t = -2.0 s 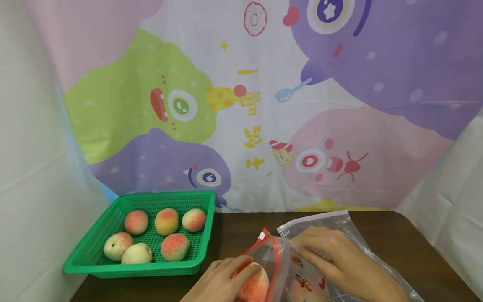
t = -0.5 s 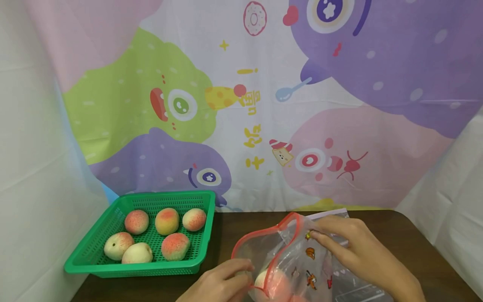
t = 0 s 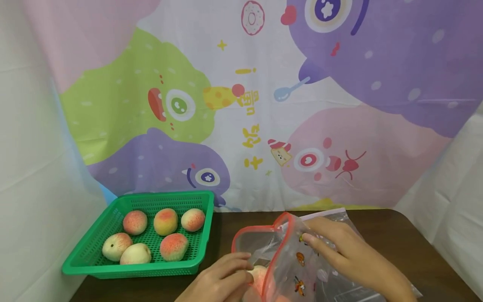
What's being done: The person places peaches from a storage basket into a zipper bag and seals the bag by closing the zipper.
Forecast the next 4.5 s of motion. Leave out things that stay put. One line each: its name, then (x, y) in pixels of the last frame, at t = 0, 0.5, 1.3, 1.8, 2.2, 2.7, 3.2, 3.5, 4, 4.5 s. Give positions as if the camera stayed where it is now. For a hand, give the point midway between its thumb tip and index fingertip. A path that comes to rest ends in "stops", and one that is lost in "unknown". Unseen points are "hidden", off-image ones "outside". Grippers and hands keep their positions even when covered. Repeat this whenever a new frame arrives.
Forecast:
left hand: (250, 276) (252, 284) (223, 250) (212, 240) (206, 235) (199, 231) (192, 230) (189, 230) (189, 231) (188, 235)

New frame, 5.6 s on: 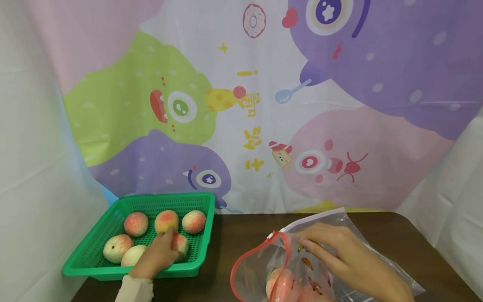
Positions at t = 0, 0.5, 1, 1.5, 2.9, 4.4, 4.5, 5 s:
red-blushed peach: (177, 247) (181, 243) (181, 236) (181, 230) (182, 226) (212, 236) (215, 238) (227, 252)
left hand: (180, 238) (187, 235) (187, 227) (187, 224) (185, 227) (212, 240) (214, 242) (226, 254)

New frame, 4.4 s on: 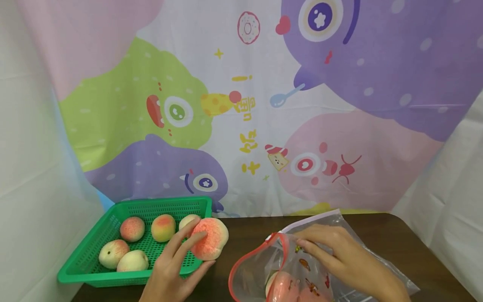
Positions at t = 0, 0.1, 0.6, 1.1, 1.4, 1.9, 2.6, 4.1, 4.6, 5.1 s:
clear zipper bag with red rim: (281, 271) (281, 271) (282, 271) (283, 271) (285, 271) (286, 272) (287, 275) (287, 270) (273, 261) (269, 263)
red-blushed peach: (209, 238) (211, 240) (223, 253) (233, 264) (237, 271) (243, 280) (245, 291) (269, 294) hidden hidden
left hand: (209, 243) (211, 245) (223, 257) (235, 268) (241, 273) (249, 280) (253, 287) (239, 285) (239, 261) (226, 262)

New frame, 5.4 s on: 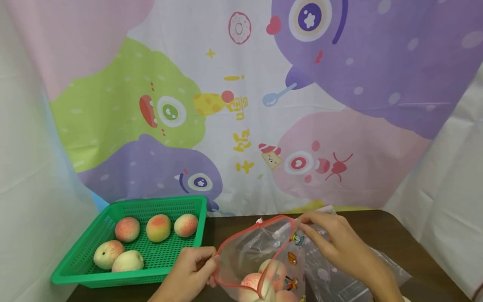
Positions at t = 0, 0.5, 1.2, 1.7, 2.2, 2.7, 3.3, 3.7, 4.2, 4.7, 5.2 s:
clear zipper bag with red rim: (262, 260) (270, 262) (269, 266) (273, 268) stops
pale cream peach: (128, 263) (128, 263) (128, 263) (128, 263) (128, 263) (128, 263) (128, 263) (131, 262) (134, 261) (136, 261) (143, 258)
pink and cream peach with dark stem spot: (109, 254) (109, 254) (109, 254) (109, 254) (109, 254) (109, 254) (109, 254) (109, 254) (109, 254) (109, 254) (101, 262)
left hand: (218, 260) (223, 263) (217, 252) (209, 245) (199, 240) (187, 237) (170, 236) (160, 238) (149, 248) (142, 249) (151, 247)
right hand: (291, 224) (293, 225) (288, 228) (286, 233) (286, 239) stops

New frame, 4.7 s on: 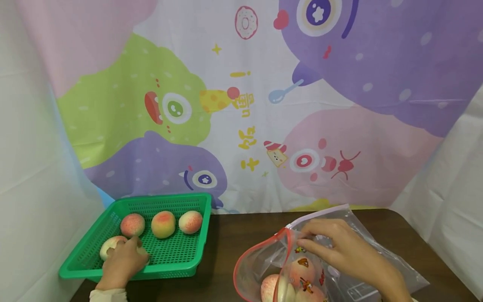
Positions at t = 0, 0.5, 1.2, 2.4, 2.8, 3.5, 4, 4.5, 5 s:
pale cream peach: (142, 258) (148, 255) (154, 252) (155, 249) (156, 247) (158, 244) (160, 242) (163, 241) (166, 240)
pink and cream peach with dark stem spot: (112, 248) (107, 258) stops
left hand: (147, 246) (156, 244) (162, 241) (164, 239) (165, 238) (167, 235) (168, 234) (171, 233) (173, 232)

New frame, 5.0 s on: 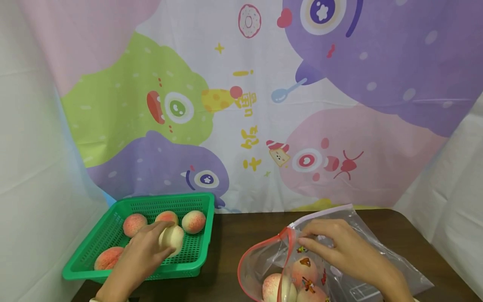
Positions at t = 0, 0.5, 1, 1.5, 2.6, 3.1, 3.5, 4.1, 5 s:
pale cream peach: (171, 241) (175, 241) (178, 241) (181, 241) (193, 246) (200, 250) (206, 251) (218, 256) (243, 268)
left hand: (176, 233) (180, 234) (184, 235) (187, 235) (199, 240) (207, 245) (212, 247) (225, 251) (249, 264)

